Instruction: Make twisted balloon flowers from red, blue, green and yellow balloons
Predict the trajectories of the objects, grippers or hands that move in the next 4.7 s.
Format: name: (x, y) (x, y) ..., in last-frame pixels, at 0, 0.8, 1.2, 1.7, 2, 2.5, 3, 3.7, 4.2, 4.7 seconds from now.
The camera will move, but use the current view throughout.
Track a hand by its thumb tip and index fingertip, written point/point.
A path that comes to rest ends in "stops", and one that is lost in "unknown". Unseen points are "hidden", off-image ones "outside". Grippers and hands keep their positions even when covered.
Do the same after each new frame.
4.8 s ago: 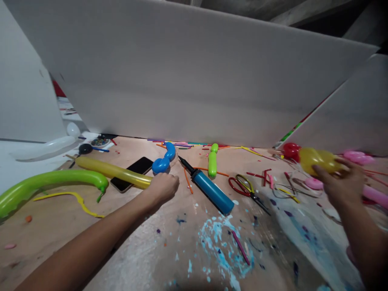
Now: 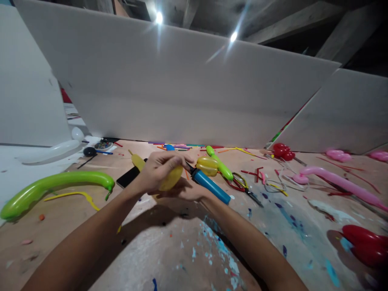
yellow twisted balloon flower: (207, 167) (207, 167) (207, 167) (205, 166) (205, 161) (196, 169) (195, 170) (192, 164) (198, 168) (200, 161)
long yellow balloon: (156, 171) (118, 187) (136, 185) (141, 163) (143, 165) (158, 204) (159, 194) (160, 196) (159, 199) (160, 187)
left hand: (183, 158)/(188, 169) (182, 166)/(176, 174) (173, 162)/(168, 173) (116, 117)/(119, 125) (115, 124)/(119, 130) (163, 161)/(163, 163) (166, 161)/(165, 164) (178, 166)/(178, 160) (178, 165)/(185, 163) (160, 154)/(171, 152)
right hand: (156, 195)/(154, 189) (174, 164)/(172, 165) (176, 156)/(177, 163) (202, 155)/(202, 152) (202, 168)/(207, 154) (194, 172)/(197, 161) (194, 172)/(196, 162) (197, 171)/(194, 156) (203, 177)/(202, 157) (211, 170)/(210, 155)

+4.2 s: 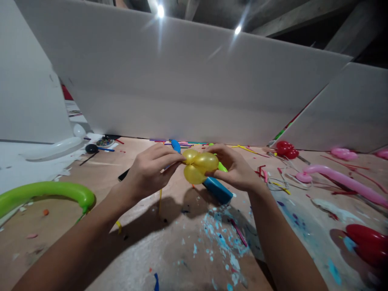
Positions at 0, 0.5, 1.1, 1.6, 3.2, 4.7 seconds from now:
yellow twisted balloon flower: (199, 165) (202, 158) (193, 160) (194, 161) (194, 150) (182, 158)
long yellow balloon: (161, 196) (161, 184) (161, 186) (161, 189) hidden (159, 205)
left hand: (179, 162)/(186, 160) (161, 151)/(173, 149) (168, 152)/(175, 146) (173, 161)/(182, 151) (188, 176)/(196, 177) (179, 166)/(178, 171)
right hand: (205, 174)/(205, 154) (213, 168)/(213, 152) (199, 167)/(198, 148) (200, 165)/(198, 149) unknown

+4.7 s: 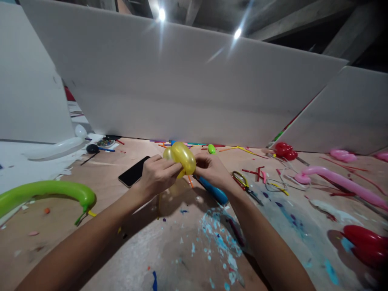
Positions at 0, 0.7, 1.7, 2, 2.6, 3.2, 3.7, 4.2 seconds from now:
yellow twisted balloon flower: (181, 158) (183, 157) (185, 153) (181, 147) (182, 148) (180, 151) (200, 140) (191, 148)
left hand: (177, 166)/(177, 170) (187, 177)/(187, 156) (179, 152)/(183, 163) (183, 160)/(180, 155) (178, 162)/(183, 162) (175, 163)/(179, 163) (180, 162)/(179, 159) (183, 164)/(180, 159)
right hand: (186, 168)/(184, 166) (193, 165)/(189, 166) (183, 175)/(175, 174) (187, 164)/(182, 164) (191, 161)/(186, 159) (187, 171)/(179, 164) (205, 146)/(191, 145) (196, 154)/(187, 159)

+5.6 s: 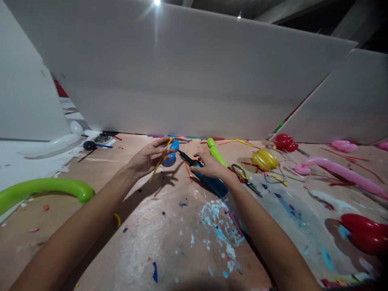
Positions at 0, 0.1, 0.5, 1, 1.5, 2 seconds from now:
long yellow balloon: (161, 160) (166, 159) (171, 158) (163, 162) (166, 175) (178, 173)
left hand: (166, 151)/(171, 140) (166, 150)/(172, 138) (162, 144)/(166, 130) (162, 137)/(161, 132) (179, 156)/(178, 152) (184, 159)/(190, 150)
right hand: (191, 169)/(192, 157) (184, 169)/(182, 161) (170, 177)/(175, 187) (176, 191)/(183, 193) (180, 158)/(179, 154) (183, 157)/(179, 156)

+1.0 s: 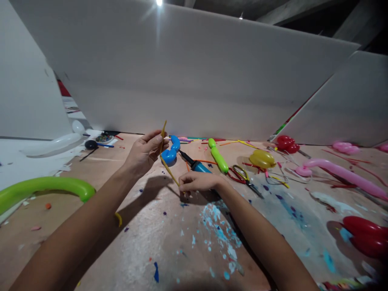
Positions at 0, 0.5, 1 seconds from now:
long yellow balloon: (165, 162) (168, 176) (180, 173)
left hand: (165, 137)/(163, 132) (181, 156)/(180, 152) (186, 159)/(192, 150)
right hand: (178, 191)/(184, 193) (183, 159)/(181, 154) (185, 158)/(181, 156)

